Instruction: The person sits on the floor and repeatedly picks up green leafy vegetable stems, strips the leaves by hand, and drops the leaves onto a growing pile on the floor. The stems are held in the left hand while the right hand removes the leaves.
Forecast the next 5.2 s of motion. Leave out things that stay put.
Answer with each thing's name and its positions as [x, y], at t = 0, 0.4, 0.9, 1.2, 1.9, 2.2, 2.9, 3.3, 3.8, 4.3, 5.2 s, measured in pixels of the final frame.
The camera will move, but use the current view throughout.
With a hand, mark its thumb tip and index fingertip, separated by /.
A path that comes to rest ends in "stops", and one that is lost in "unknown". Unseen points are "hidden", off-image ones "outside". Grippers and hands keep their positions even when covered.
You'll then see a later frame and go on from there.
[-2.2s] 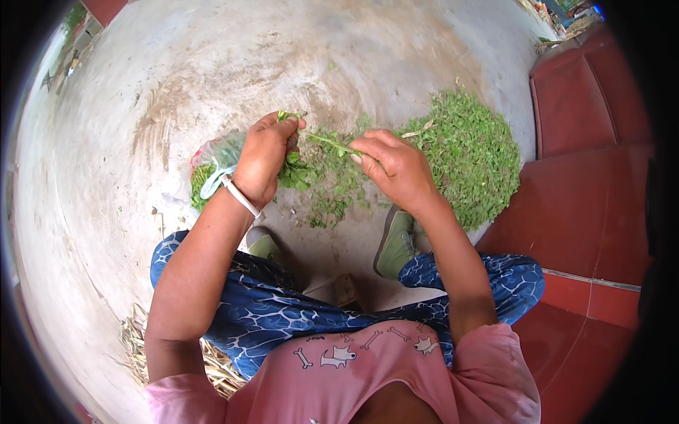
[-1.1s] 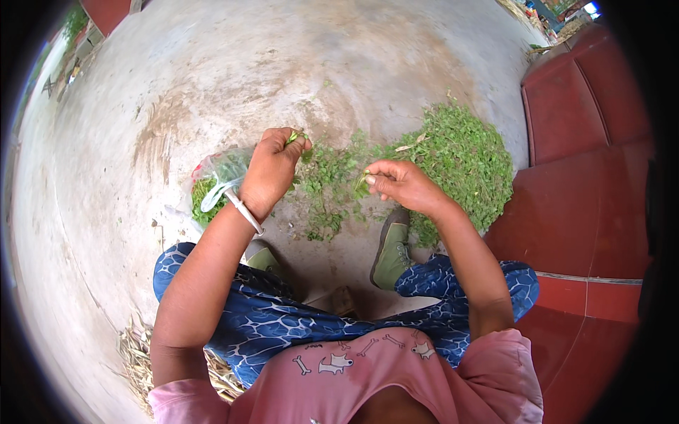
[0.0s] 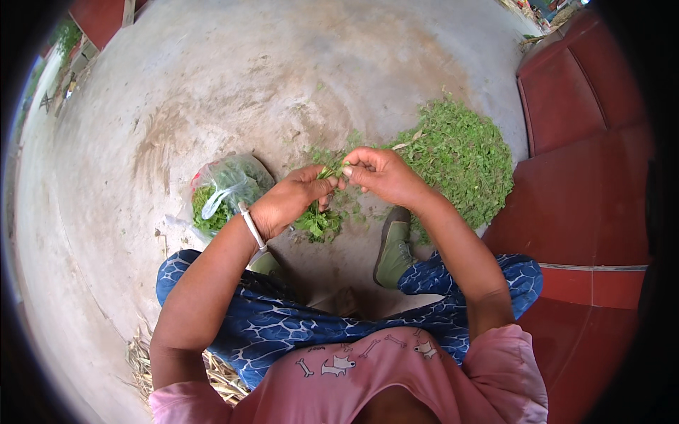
bunch of leafy green stems: [318, 207] [308, 190] [285, 178] [285, 178] [254, 183] [267, 190] [259, 188] [252, 188] [260, 186] [311, 189] [319, 196]
leafy green sprig: [332, 175] [328, 159] hidden hidden hidden hidden hidden hidden hidden hidden hidden
leafy green sprig: hidden hidden hidden hidden hidden hidden hidden [326, 216] [338, 214] [342, 202] [336, 200]
left hand: [336, 182]/[340, 187] [310, 157]/[316, 159] [278, 137]/[285, 138] [278, 136]/[286, 135] [245, 121]/[252, 124] [260, 121]/[269, 130] [272, 126]/[261, 144] [269, 128]/[257, 146] [278, 137]/[277, 148] [327, 190]/[324, 190] [331, 202]/[323, 206]
right hand: [345, 173]/[345, 173] [345, 151]/[337, 158] [323, 188]/[332, 180] [310, 189]/[320, 181] [330, 173]/[333, 149] [293, 189]/[283, 186] [342, 233]/[333, 221] [332, 217]/[334, 215] [341, 213]/[342, 208] [349, 195]/[344, 193] [342, 191]/[339, 194]

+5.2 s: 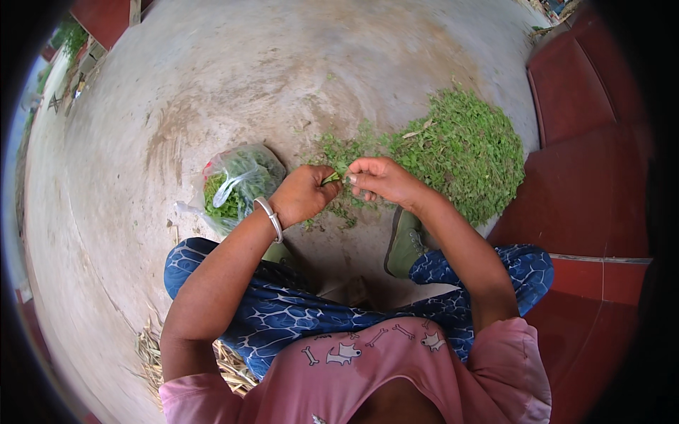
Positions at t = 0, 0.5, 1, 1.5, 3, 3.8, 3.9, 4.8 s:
bunch of leafy green stems: [327, 182] [291, 168] [283, 153] [275, 166] [282, 158] [268, 146] [267, 148] [313, 171]
clump of loose greens: hidden hidden [409, 174] [429, 168] [405, 160] [361, 181] [361, 181] hidden
leafy green sprig: hidden hidden hidden hidden hidden hidden [373, 191] [343, 164]
left hand: [339, 188]/[331, 193] [312, 134]/[315, 145] [285, 118]/[292, 130] [269, 109]/[278, 119] [301, 117]/[293, 133] [295, 126]/[282, 133] [294, 128]/[281, 134] [332, 166]/[332, 172]
right hand: [350, 177]/[347, 181] [352, 153]/[346, 155] [391, 206]/[392, 192] [417, 175]/[428, 165] [413, 150]/[409, 144] [381, 184]/[381, 179] [380, 193]/[379, 188] [348, 162]/[337, 166]

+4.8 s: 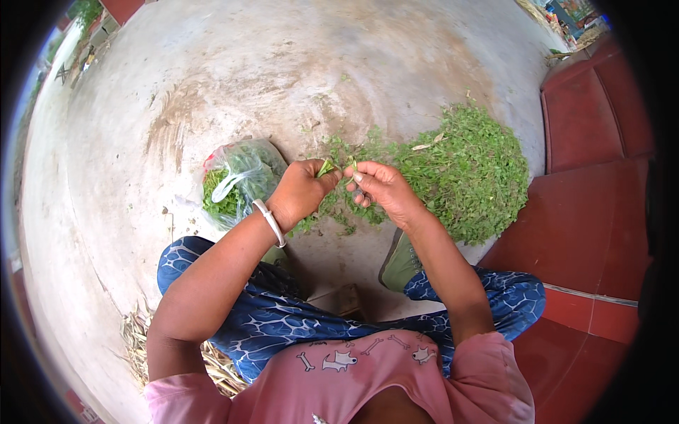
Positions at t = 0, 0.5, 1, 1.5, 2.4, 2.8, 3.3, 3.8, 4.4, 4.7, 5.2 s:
bunch of leafy green stems: [320, 178] [320, 179] [311, 170] [299, 175] [326, 157] [289, 139] [279, 169] [283, 159] [318, 188] [310, 188] [299, 175]
leafy green sprig: [352, 174] [341, 182] hidden hidden hidden hidden hidden hidden hidden hidden hidden
leafy green sprig: hidden hidden hidden [334, 225] [339, 169] hidden hidden hidden hidden hidden hidden
leafy green sprig: hidden hidden hidden hidden hidden hidden [357, 183] [375, 169] [344, 176] [332, 179] hidden
left hand: [341, 175]/[340, 181] [349, 173]/[349, 176] [337, 155]/[335, 161] [325, 143]/[322, 149] [328, 163]/[322, 162] [299, 128]/[296, 135] [283, 122]/[281, 134] [304, 140]/[301, 144] [345, 156]/[345, 163] [336, 151]/[340, 160] [313, 129]/[316, 145]
right hand: [358, 173]/[346, 174] [343, 185]/[341, 185] [335, 208]/[329, 209] [337, 230]/[330, 220] [344, 166]/[338, 161] [360, 197]/[362, 186] [355, 188]/[364, 190] [377, 168]/[374, 171] [346, 169]/[341, 173] [345, 174]/[341, 177] [376, 177]/[373, 160]

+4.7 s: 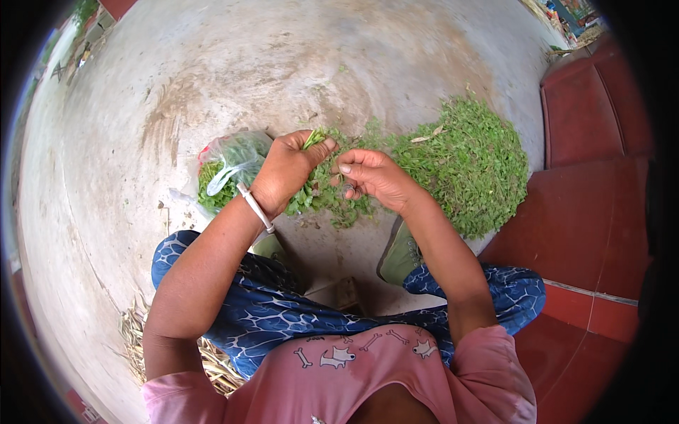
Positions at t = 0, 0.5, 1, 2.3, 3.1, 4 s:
bunch of leafy green stems: [308, 178] [296, 164] [293, 163] [293, 152] [342, 181] [321, 160]
broad-leaved green sprig: hidden hidden [360, 186] [383, 175] [368, 187] [347, 151]
left hand: [334, 140]/[339, 150] [311, 117]/[314, 134] [306, 119]/[307, 135] [313, 128]/[307, 145] [358, 193]/[347, 184] [333, 158]/[331, 166]
right hand: [343, 165]/[339, 168] [375, 168]/[372, 151] [350, 197]/[358, 195] [389, 183]/[390, 181] [366, 182]/[361, 185] [373, 158]/[380, 153]

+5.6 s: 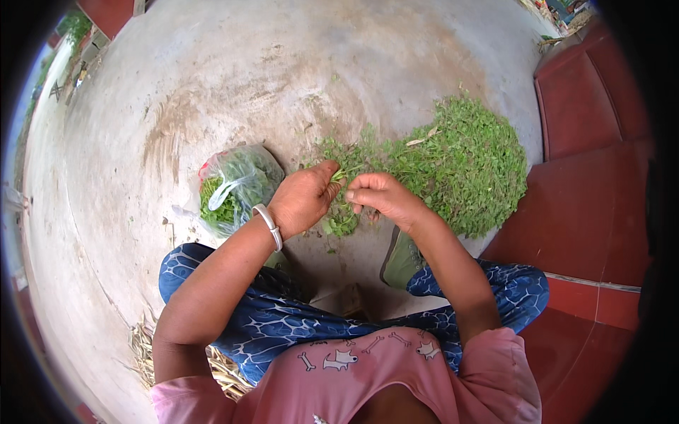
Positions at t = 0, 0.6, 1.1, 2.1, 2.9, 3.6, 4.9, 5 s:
bunch of leafy green stems: [332, 188] [332, 182] [296, 162] [312, 199] [314, 194] [309, 197] [294, 180] [293, 181]
broad-leaved green sprig: [342, 197] [340, 179] hidden hidden hidden hidden hidden hidden
leafy green sprig: hidden hidden [374, 146] [366, 183] [347, 175] [332, 176] hidden hidden
left hand: [338, 183]/[334, 175] [334, 178]/[329, 170] [302, 145]/[304, 151] [334, 173]/[331, 177] [338, 164]/[341, 166] [334, 158]/[340, 173] [313, 141]/[318, 143] [309, 144]/[314, 145]
right hand: [349, 196]/[350, 201] [349, 175]/[347, 179] [367, 148]/[376, 144] [365, 177]/[366, 180] [352, 182]/[350, 186] [354, 181]/[346, 157] [347, 224]/[349, 210] [351, 220]/[352, 205]

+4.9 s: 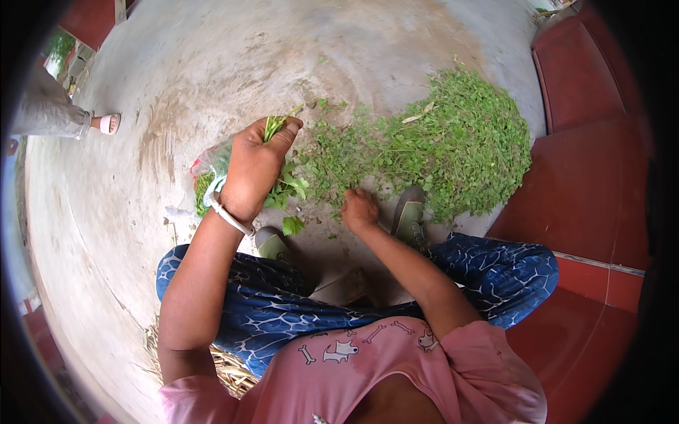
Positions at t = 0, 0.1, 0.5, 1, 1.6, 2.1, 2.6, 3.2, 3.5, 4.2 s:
bunch of leafy green stems: [279, 170] [277, 171] [277, 174] [281, 175] [279, 175] [306, 183] [323, 193] [326, 194] [309, 193] [288, 171]
leafy green sprig: hidden hidden hidden hidden [386, 176] [386, 181] [346, 185] [346, 176] [333, 181] hidden
left hand: [294, 128]/[300, 128] [291, 131]/[297, 132] [292, 136]/[298, 138] [298, 134]/[302, 135] [294, 138]/[299, 139] [326, 151]/[326, 160] [348, 163]/[348, 165] [349, 162]/[348, 170] [335, 148]/[334, 162] [298, 123]/[301, 137]
right hand: [346, 208]/[347, 193] [350, 203]/[351, 188] [338, 200]/[336, 184] [390, 195]/[393, 186] [383, 178]/[390, 176] [383, 169]/[384, 172] [348, 177]/[348, 183] [352, 159]/[349, 160] [373, 144]/[374, 138] [362, 188]/[363, 183]

